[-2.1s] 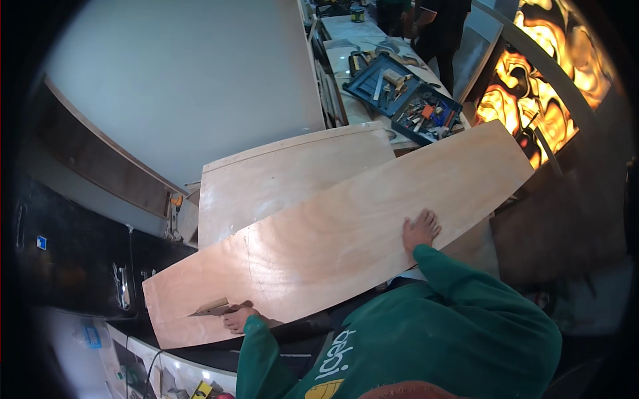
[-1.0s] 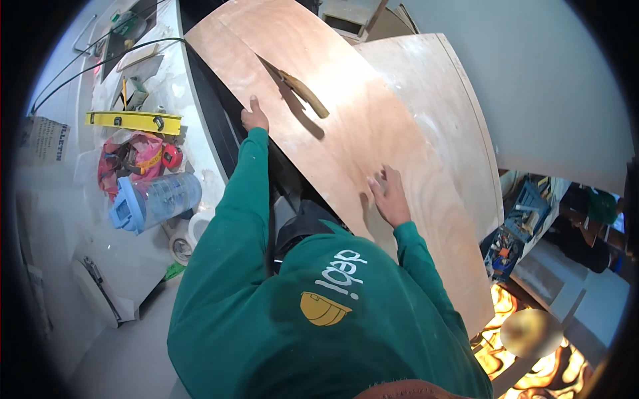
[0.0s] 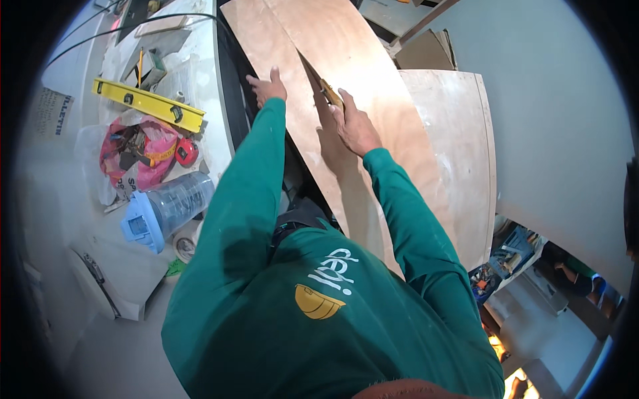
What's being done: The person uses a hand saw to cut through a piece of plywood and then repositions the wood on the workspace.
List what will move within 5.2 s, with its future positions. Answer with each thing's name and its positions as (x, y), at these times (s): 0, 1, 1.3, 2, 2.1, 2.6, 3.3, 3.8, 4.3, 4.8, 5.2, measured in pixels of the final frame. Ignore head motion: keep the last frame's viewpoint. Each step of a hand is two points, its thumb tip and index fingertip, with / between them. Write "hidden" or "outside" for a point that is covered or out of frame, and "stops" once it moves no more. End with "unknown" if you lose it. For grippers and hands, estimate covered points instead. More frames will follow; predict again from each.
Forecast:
hand saw with wooden handle: (327, 92) (359, 141) (327, 97) (337, 111) (362, 150) (344, 115) (356, 179) (356, 144) (344, 126) (335, 111) (335, 113)
long plywood sheet: (359, 125) (362, 143) (362, 144) (366, 143) (364, 141) (373, 196) (356, 152) (362, 145) (365, 142) stops
left hand: (276, 70)/(247, 80) (274, 67)/(251, 79) (276, 67)/(251, 78) (273, 66)/(249, 77) (272, 66)/(249, 78) (257, 62)/(243, 71) (266, 65)/(245, 76) (271, 65)/(248, 75) stops
right hand: (334, 108)/(343, 96) (382, 180)/(380, 153) (350, 132)/(349, 115) (355, 150)/(355, 127) (380, 187)/(380, 160) (345, 142)/(339, 125) (364, 211)/(362, 191) (379, 191)/(380, 163) (370, 170)/(369, 145) (356, 148)/(356, 122) (357, 148)/(356, 123)

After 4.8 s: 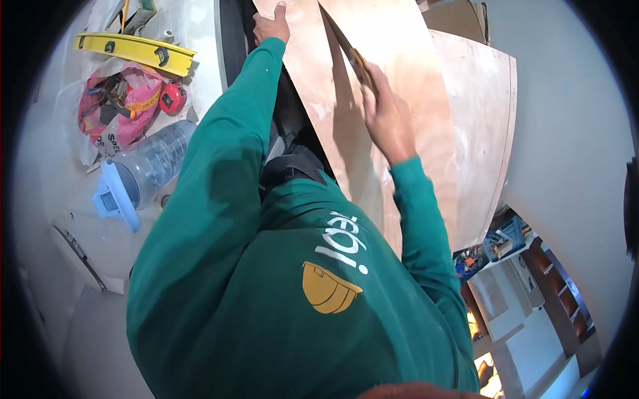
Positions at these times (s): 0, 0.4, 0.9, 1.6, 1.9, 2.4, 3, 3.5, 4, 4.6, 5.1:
hand saw with wooden handle: (354, 60) (354, 62) (366, 85) (347, 47) (393, 127) (393, 143) (392, 132) (395, 145) stops
right hand: (373, 105)/(378, 76) (374, 106)/(378, 78) (387, 134)/(391, 104) (367, 86)/(369, 64) (410, 178)/(418, 146) (414, 200)/(420, 167) (409, 180)/(413, 148) (413, 198)/(419, 165) (413, 202)/(419, 171) (412, 198)/(416, 162) (412, 199)/(418, 165)

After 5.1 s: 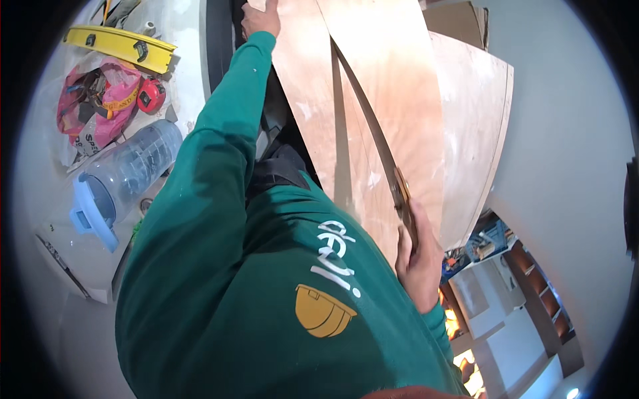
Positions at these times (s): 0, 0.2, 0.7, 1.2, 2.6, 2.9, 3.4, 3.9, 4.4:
hand saw with wooden handle: (385, 155) (348, 68) (361, 94) (376, 131) (367, 115) (357, 90) (372, 126) (381, 150) (387, 169)
right hand: (400, 211)/(408, 177) (367, 119)/(370, 90) (381, 145)/(384, 113) (392, 181)/(398, 148) (383, 172)/(389, 143) (378, 141)/(381, 111) (389, 181)/(394, 151) (394, 193)/(400, 162) (400, 221)/(408, 189)

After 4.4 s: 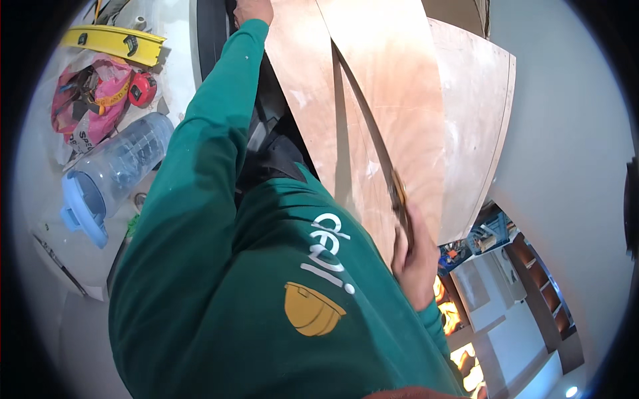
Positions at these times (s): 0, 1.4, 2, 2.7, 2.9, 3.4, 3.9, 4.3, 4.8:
hand saw with wooden handle: (384, 158) (362, 100) (364, 104) (387, 170) (350, 74) (350, 76) (354, 87) (389, 174) (392, 187)
right hand: (399, 212)/(407, 178) (379, 155)/(385, 125) (378, 157)/(382, 125) (399, 215)/(408, 183) (362, 121)/(366, 93) (364, 124)/(368, 93) (371, 141)/(377, 110) (400, 219)/(407, 191) (405, 237)/(413, 207)

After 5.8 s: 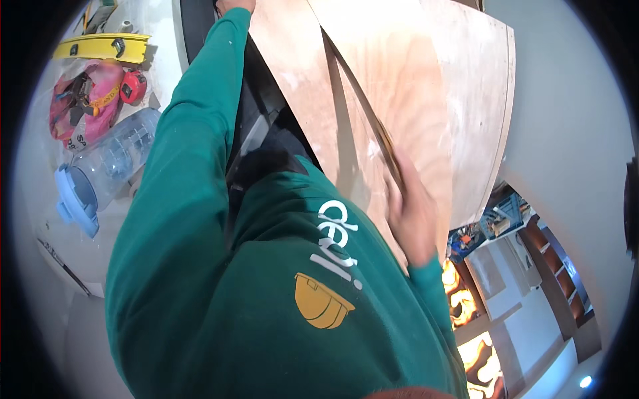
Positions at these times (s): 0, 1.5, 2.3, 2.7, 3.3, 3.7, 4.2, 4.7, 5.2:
hand saw with wooden handle: (375, 124) (347, 73) (338, 79) (308, 51) (318, 26) (327, 36) (318, 38) (319, 38) (319, 49)
long plywood sheet: (365, 80) (366, 83) (373, 93) (386, 153) (378, 152) (374, 137) (365, 169) (359, 163) (355, 155)
left hand: outside outside outside outside (277, 54)/(282, 62) (281, 66)/(281, 69) (273, 57)/(279, 65) (274, 50)/(277, 58) (276, 52)/(276, 53)
right hand: (391, 182)/(397, 150) (362, 120)/(365, 95) (367, 141)/(389, 116) (385, 260)/(386, 267) (374, 255)/(374, 249) (366, 263)/(366, 256) (346, 267)/(346, 261) (339, 271)/(338, 263) (334, 274)/(333, 265)

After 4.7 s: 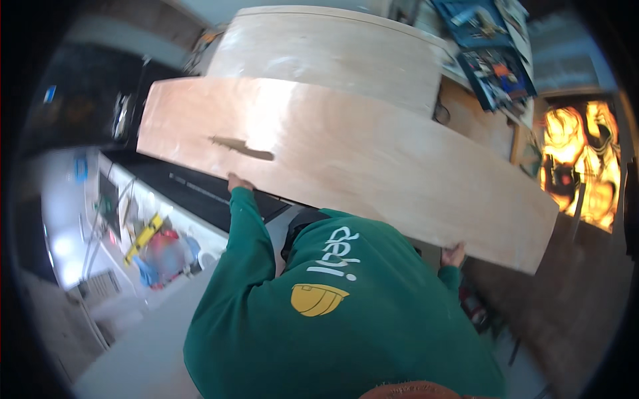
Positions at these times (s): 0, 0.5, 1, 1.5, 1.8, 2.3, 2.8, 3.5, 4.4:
hand saw with wooden handle: (229, 143) (236, 145) (227, 139) (228, 140) (229, 142) (242, 142) (249, 148) (265, 139) (273, 152)
long plywood sheet: (339, 153) (332, 153) (374, 159) (376, 152) (384, 146) (333, 139) (321, 139) (280, 129) (282, 133)
left hand: (228, 171)/(238, 171) (226, 170)/(236, 171) (236, 165)/(227, 164) (226, 169)/(236, 164) (224, 174)/(242, 163) (239, 173)/(254, 177) (241, 179)/(250, 188) (208, 123)/(194, 125) (205, 122)/(191, 129)
right hand: (463, 241)/(458, 236) (464, 248)/(457, 243) (455, 238)/(447, 233) (469, 215)/(461, 212) (467, 212)/(459, 207) (478, 216)/(468, 211) (473, 215)/(474, 218) (239, 159)/(241, 142) (237, 167)/(235, 152)

